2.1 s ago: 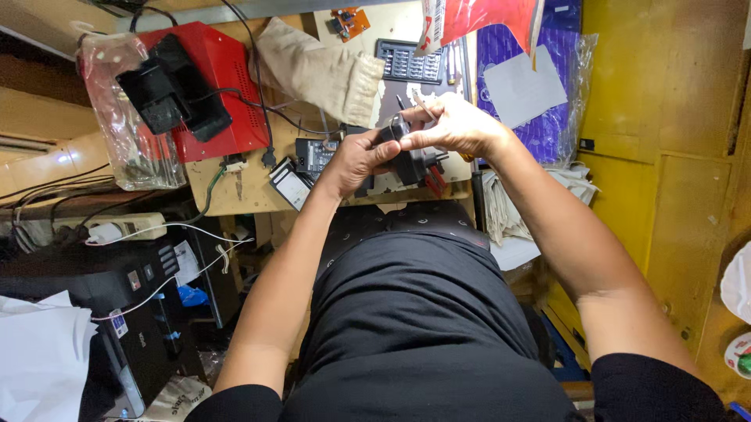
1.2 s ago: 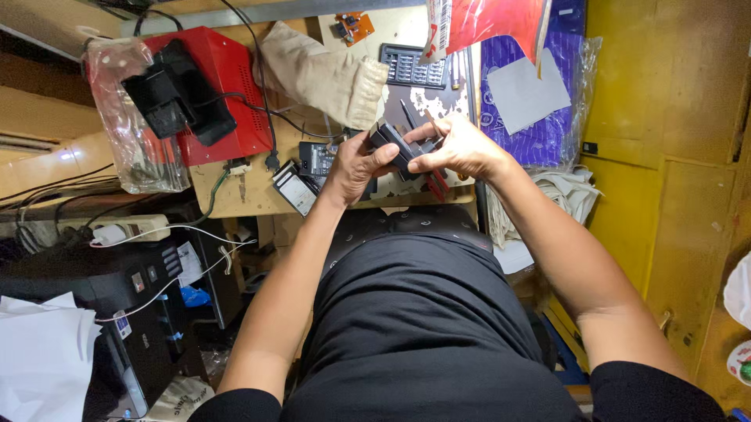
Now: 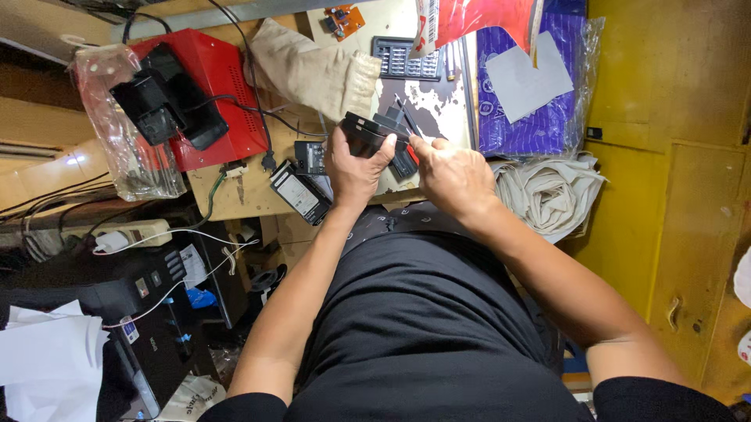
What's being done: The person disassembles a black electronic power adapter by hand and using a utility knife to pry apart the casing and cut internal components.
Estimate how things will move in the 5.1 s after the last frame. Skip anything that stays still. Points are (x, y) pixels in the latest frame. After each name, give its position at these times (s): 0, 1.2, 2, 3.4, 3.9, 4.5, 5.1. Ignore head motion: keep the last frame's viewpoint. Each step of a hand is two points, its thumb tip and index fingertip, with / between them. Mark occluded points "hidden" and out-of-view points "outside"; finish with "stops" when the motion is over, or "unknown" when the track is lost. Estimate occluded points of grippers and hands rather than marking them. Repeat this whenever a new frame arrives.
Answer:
black battery charger: (372, 132) (363, 130) (361, 137) (380, 144) (409, 154) (405, 148) (406, 159)
amber-handled screwdriver: (406, 141) (401, 138) (397, 143) hidden (436, 145) stops
left hand: (397, 138)/(363, 124) (389, 136)/(352, 119) (373, 141)/(349, 123) (394, 162)/(360, 119) (418, 186)/(401, 128) (409, 161)/(408, 126) (411, 160)/(411, 143)
right hand: (423, 157)/(413, 137) (417, 156)/(408, 134) (410, 151)/(402, 140) (414, 144)/(419, 119) (411, 170)/(396, 131) (416, 181)/(396, 119) (423, 175)/(395, 130)

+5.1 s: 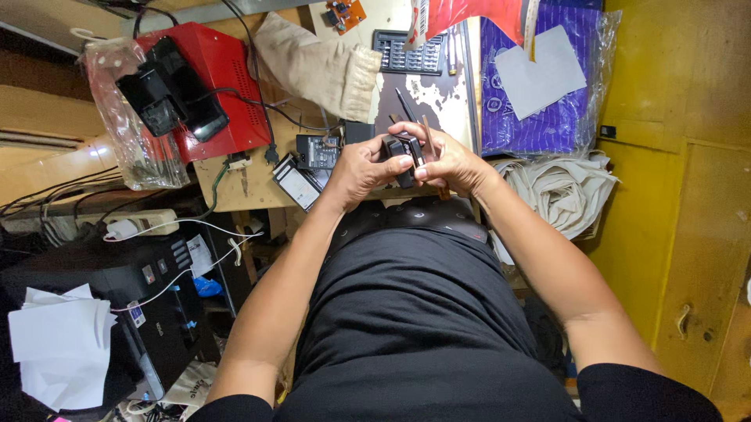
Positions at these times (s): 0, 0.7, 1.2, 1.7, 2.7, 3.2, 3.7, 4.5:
black battery charger: (404, 159) (408, 157) (408, 157) (408, 162) (417, 173) (434, 172) (412, 151) (405, 164)
amber-handled screwdriver: (432, 148) (439, 154) (437, 155) (436, 156) (448, 154) (452, 138) (447, 182) hidden
left hand: (407, 161)/(410, 144) (412, 184)/(410, 129) (410, 186)/(405, 130) (410, 184)/(402, 133) (417, 172)/(412, 151) (424, 216)/(410, 131) (422, 180)/(408, 135) (398, 164)/(402, 178)
right hand: (419, 176)/(394, 130) (422, 194)/(405, 129) (418, 197)/(401, 128) (419, 199)/(401, 133) (416, 188)/(410, 142) (457, 173)/(418, 139) (458, 150)/(418, 123) (404, 189)/(407, 137)

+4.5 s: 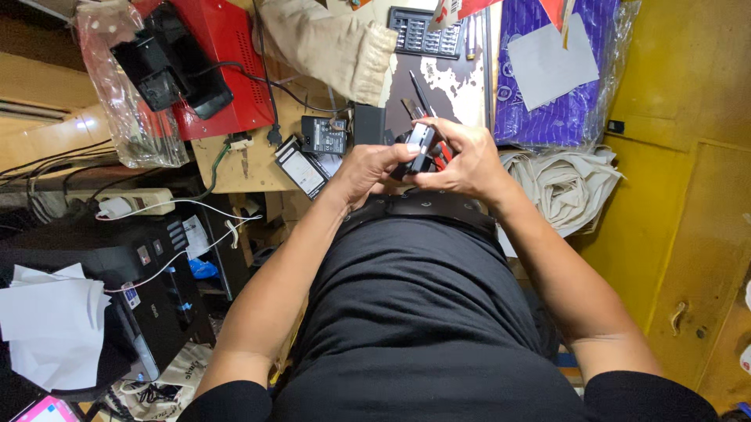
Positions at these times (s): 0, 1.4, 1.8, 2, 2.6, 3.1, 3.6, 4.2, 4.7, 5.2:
amber-handled screwdriver: hidden (449, 135) (451, 134) (454, 131) (456, 127) (459, 122) (461, 128) (465, 135) (463, 163) (462, 191)
left hand: (409, 150)/(411, 165) (407, 136)/(409, 179) (412, 137)/(413, 175) (413, 131)/(416, 166) (404, 127)/(418, 166) (403, 129)/(420, 158) (403, 145)/(419, 161) (415, 152)/(421, 157) (431, 170)/(409, 145) (446, 175)/(398, 141)
right hand: (414, 177)/(420, 122) (419, 175)/(419, 134) (421, 173)/(418, 128) (420, 168)/(416, 122) (422, 171)/(426, 119) (426, 170)/(428, 113) (425, 175)/(420, 120) (429, 177)/(421, 121) (430, 179)/(429, 113) (465, 142)/(424, 121)

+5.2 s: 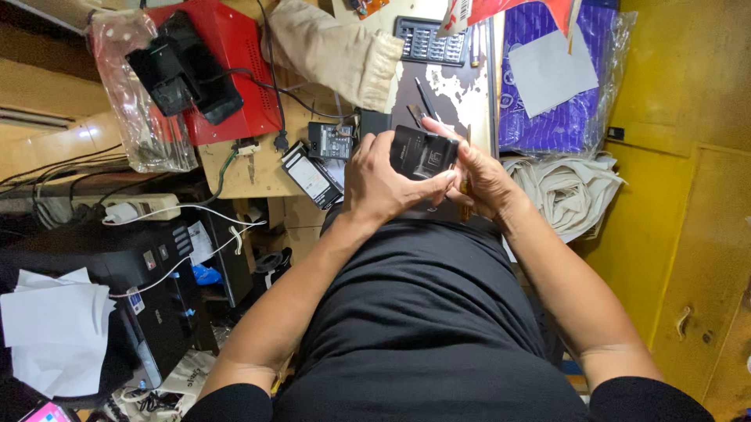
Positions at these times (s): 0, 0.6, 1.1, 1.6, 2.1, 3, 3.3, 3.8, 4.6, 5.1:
black battery charger: (424, 156) (428, 158) (448, 164) (449, 178) (451, 185) (425, 177) (427, 185) (424, 189) (416, 177) (416, 176)
amber-handled screwdriver: (465, 193) (460, 178) (462, 206) (462, 214) (461, 221) (465, 175) (460, 174) (460, 179) (462, 166) (462, 165)
left hand: (449, 178)/(402, 145) (450, 179)/(408, 155) (451, 201)/(415, 123) (445, 205)/(440, 142) (449, 212)/(441, 149) (435, 153)/(419, 176) (436, 161)/(435, 179) (425, 173)/(430, 179) (428, 207)/(410, 150) (425, 208)/(420, 142)
right hand: (468, 145)/(427, 125) (461, 157)/(424, 128) (498, 157)/(433, 132) (494, 165)/(438, 156) (499, 168)/(425, 148) (437, 167)/(421, 150) (441, 170)/(419, 161) (438, 179)/(416, 164) (429, 207)/(411, 157) (432, 205)/(414, 154)

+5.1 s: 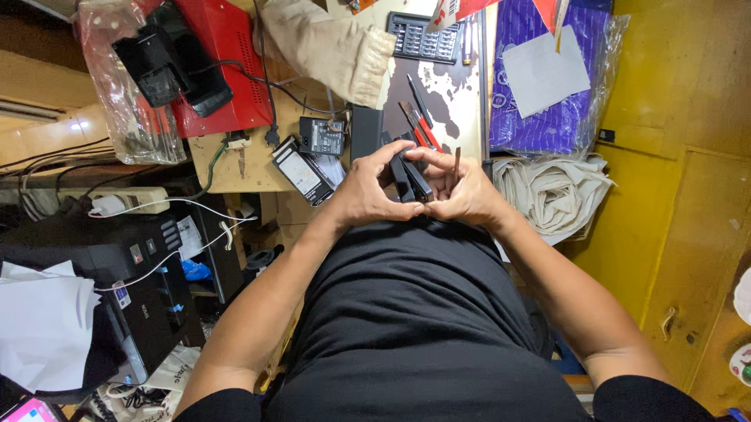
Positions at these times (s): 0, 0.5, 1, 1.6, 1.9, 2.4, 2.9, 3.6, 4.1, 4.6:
black battery charger: (410, 178) (415, 182) (414, 182) (414, 174) (409, 159) (409, 146) (405, 138) (408, 137) (411, 128) (412, 116)
amber-handled screwdriver: (455, 168) (462, 181) (461, 182) (462, 177) (472, 144) (435, 167) (432, 157) (433, 155) (434, 143) (434, 127)
left hand: (418, 210)/(414, 145) (411, 161)/(421, 165) (411, 167)/(423, 166) (415, 173)/(420, 141) (421, 188)/(379, 109) (422, 169)/(385, 109) (420, 160)/(387, 107) (418, 158)/(391, 105) (422, 148)/(396, 93) (422, 137)/(399, 81)
right hand: (425, 207)/(408, 156) (424, 213)/(421, 151) (426, 215)/(417, 155) (434, 215)/(453, 121) (474, 144)/(466, 152) (436, 166)/(431, 169) (432, 157)/(426, 162) (436, 159)/(423, 159) (437, 148)/(424, 148) (435, 132)/(424, 135)

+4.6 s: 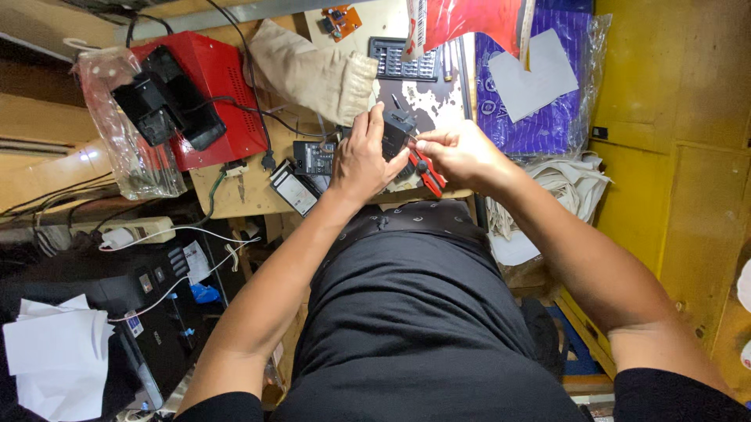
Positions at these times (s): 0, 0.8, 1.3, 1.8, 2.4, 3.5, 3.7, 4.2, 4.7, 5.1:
black battery charger: (394, 132) (394, 128) (394, 127) (391, 127) (393, 122) (406, 151) (403, 151) (399, 159) (410, 167) (406, 144)
amber-handled screwdriver: (417, 141) (415, 134) (414, 133) (413, 131) (417, 126) (441, 185) (455, 183) (445, 149) (437, 155) (430, 124)
left hand: (406, 151)/(378, 101) (403, 147)/(383, 98) (403, 146)/(381, 99) (405, 148)/(382, 100) (405, 145)/(382, 88) (408, 178)/(402, 113) (414, 177)/(400, 117) (403, 170)/(405, 132) (413, 193)/(401, 129) (406, 172)/(388, 112)
right hand: (417, 145)/(408, 149) (421, 140)/(411, 147) (421, 144)/(417, 135) (414, 140)/(408, 148) (422, 134)/(415, 145) (425, 132)/(414, 138) (447, 126)/(422, 130) (417, 165)/(412, 124) (409, 189)/(410, 148) (401, 161)/(400, 128)

